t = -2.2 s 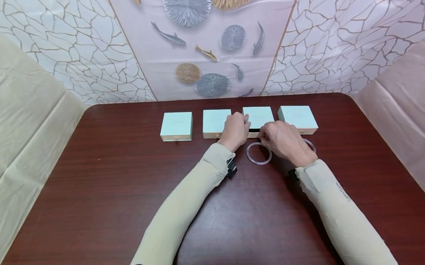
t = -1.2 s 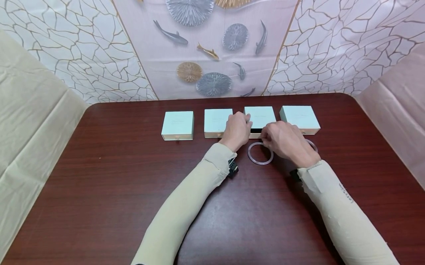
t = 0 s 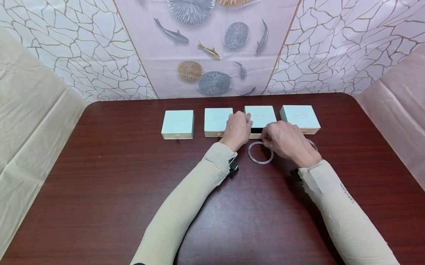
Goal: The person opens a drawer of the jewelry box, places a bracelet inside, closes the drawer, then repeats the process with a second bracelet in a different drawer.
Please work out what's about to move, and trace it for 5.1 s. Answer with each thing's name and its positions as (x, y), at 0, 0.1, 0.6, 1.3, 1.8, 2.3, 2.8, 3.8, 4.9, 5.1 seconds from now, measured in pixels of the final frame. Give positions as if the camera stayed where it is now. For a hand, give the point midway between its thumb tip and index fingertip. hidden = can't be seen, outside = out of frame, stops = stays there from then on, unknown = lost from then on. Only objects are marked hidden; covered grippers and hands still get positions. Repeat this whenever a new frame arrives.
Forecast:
left hand: (255, 127) (255, 127) (254, 126) (255, 126) (255, 126) (257, 122) (256, 123) (256, 118) stops

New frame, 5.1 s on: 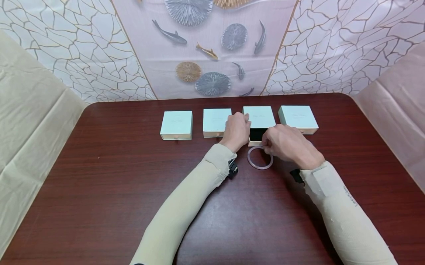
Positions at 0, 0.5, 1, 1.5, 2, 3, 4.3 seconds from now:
right hand: (273, 149) (275, 150) (277, 151) (277, 152) (278, 152) (278, 154) (267, 162)

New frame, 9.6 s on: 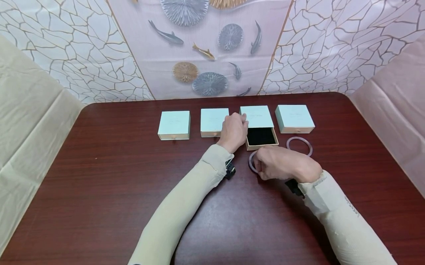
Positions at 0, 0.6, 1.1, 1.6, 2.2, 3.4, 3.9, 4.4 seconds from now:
pale lavender bangle bracelet: (262, 162) (262, 160) (264, 158) (265, 154) (264, 150) (263, 145) stops
right hand: (269, 174) (269, 172) (269, 170) (269, 165) (269, 162) (267, 156) (268, 153) (267, 150)

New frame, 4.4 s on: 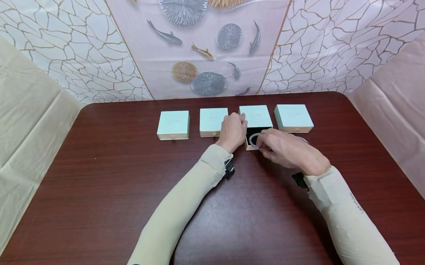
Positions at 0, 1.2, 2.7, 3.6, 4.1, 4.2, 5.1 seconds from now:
pale lavender bangle bracelet: (262, 141) (260, 137) (259, 134) stops
right hand: (266, 150) (265, 145) (263, 141) (264, 139) (266, 147) (266, 150) (274, 151)

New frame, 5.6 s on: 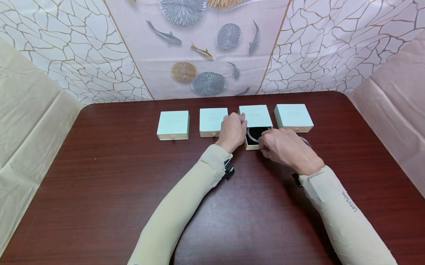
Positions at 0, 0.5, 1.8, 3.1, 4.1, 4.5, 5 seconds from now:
right hand: (273, 149) (271, 148) (270, 146) (269, 144) stops

